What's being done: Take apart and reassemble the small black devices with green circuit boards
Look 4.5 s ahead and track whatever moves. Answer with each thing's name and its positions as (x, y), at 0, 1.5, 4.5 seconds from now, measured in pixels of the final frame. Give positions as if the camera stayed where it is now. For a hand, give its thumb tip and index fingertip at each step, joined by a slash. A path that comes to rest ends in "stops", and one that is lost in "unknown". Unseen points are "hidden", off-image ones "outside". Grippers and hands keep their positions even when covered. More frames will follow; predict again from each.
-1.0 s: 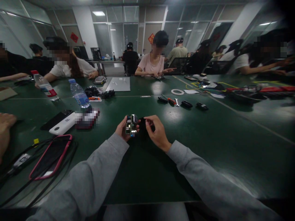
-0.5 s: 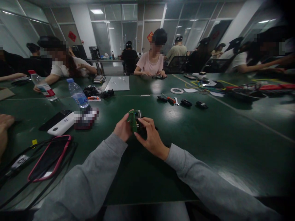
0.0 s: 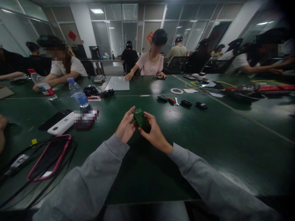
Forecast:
left hand: (133, 114)/(134, 107) (133, 119)/(133, 113) (131, 120)/(131, 116)
right hand: (140, 129)/(144, 113) (145, 122)/(147, 112) unknown

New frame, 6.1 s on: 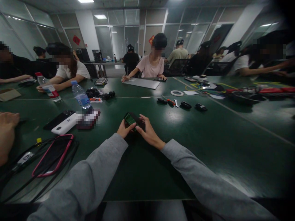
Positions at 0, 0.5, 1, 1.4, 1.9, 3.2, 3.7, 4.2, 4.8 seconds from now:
green circuit board: (130, 121) (130, 122) (135, 121) (138, 120) (136, 121) (131, 123) stops
small black device case: (134, 120) (135, 120) (140, 120) (141, 119) (140, 119) (138, 121) (139, 121) (140, 121) (142, 119)
right hand: (137, 128)/(140, 116) (139, 125)/(137, 119) (141, 124)/(142, 116) (144, 123)/(143, 117) (141, 124)/(142, 117) (137, 131)/(139, 118) (137, 129)/(140, 116) (137, 129)/(141, 115) (140, 126)/(144, 114)

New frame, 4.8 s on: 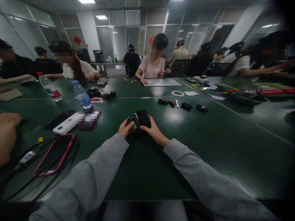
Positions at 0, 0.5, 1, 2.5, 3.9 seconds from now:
green circuit board: (134, 122) (134, 122) (132, 120) (131, 120) (140, 114)
left hand: (134, 122)/(133, 118) (133, 120)/(131, 117) (130, 119)/(130, 117) (130, 118)/(130, 117) (124, 115)/(128, 113)
right hand: (141, 126)/(145, 115) (144, 122)/(149, 114) (145, 122)/(145, 117) (146, 125)/(144, 121) (142, 120)/(146, 107)

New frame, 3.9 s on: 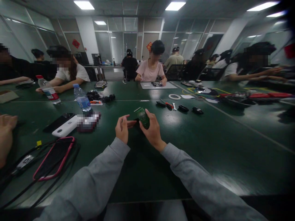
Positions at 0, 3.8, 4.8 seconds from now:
green circuit board: (141, 117) (212, 114) (129, 123)
small black device case: (141, 123) (211, 117) (130, 125)
left hand: (126, 117)/(129, 116) (129, 121)/(130, 121) (134, 123)/(131, 120)
right hand: (142, 122)/(146, 110) (208, 118)/(219, 113) (137, 129)/(138, 123)

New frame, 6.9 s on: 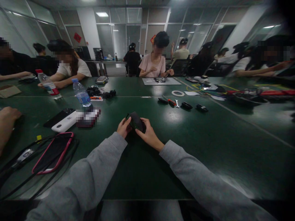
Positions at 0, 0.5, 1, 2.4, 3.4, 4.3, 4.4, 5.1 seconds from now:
small black device case: (137, 122) (136, 123) (132, 124) (130, 125) (129, 124) (132, 125) (132, 124) (139, 120)
left hand: (131, 118)/(131, 116) (127, 116)/(133, 118) (124, 117)/(135, 119) (123, 117)/(134, 117) (121, 117)/(134, 120) (125, 117)/(135, 119) stops
right hand: (137, 130)/(140, 119) (137, 131)/(139, 118) (136, 134)/(135, 119) (130, 137)/(132, 119) (135, 131)/(141, 115) (134, 131)/(136, 120) (134, 131)/(136, 119) (144, 122)/(142, 114)

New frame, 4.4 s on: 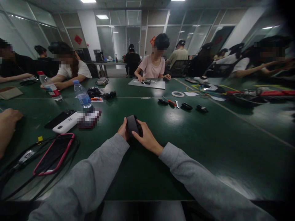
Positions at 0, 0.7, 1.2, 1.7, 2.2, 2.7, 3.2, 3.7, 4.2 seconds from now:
green circuit board: hidden (132, 126) (132, 126) (129, 125) (128, 125) (128, 125) (134, 127) (136, 124) (137, 124)
small black device case: (133, 125) (139, 121) (142, 120) (146, 119) (145, 122) (145, 122) (149, 121) stops
left hand: (126, 118)/(135, 120) (126, 117)/(132, 119) (125, 117)/(132, 119) (123, 117)/(132, 119) (121, 117)/(132, 120) (119, 117)/(131, 119) (126, 116)/(131, 116) (138, 125)/(133, 121) (141, 127)/(135, 121)
right hand: (134, 132)/(137, 120) (144, 123)/(143, 115) (143, 122)/(144, 117) (152, 116)/(150, 118) (151, 118)/(150, 120) (149, 120)/(147, 117) (136, 135)/(135, 119) (139, 132)/(139, 117) (140, 131)/(140, 118)

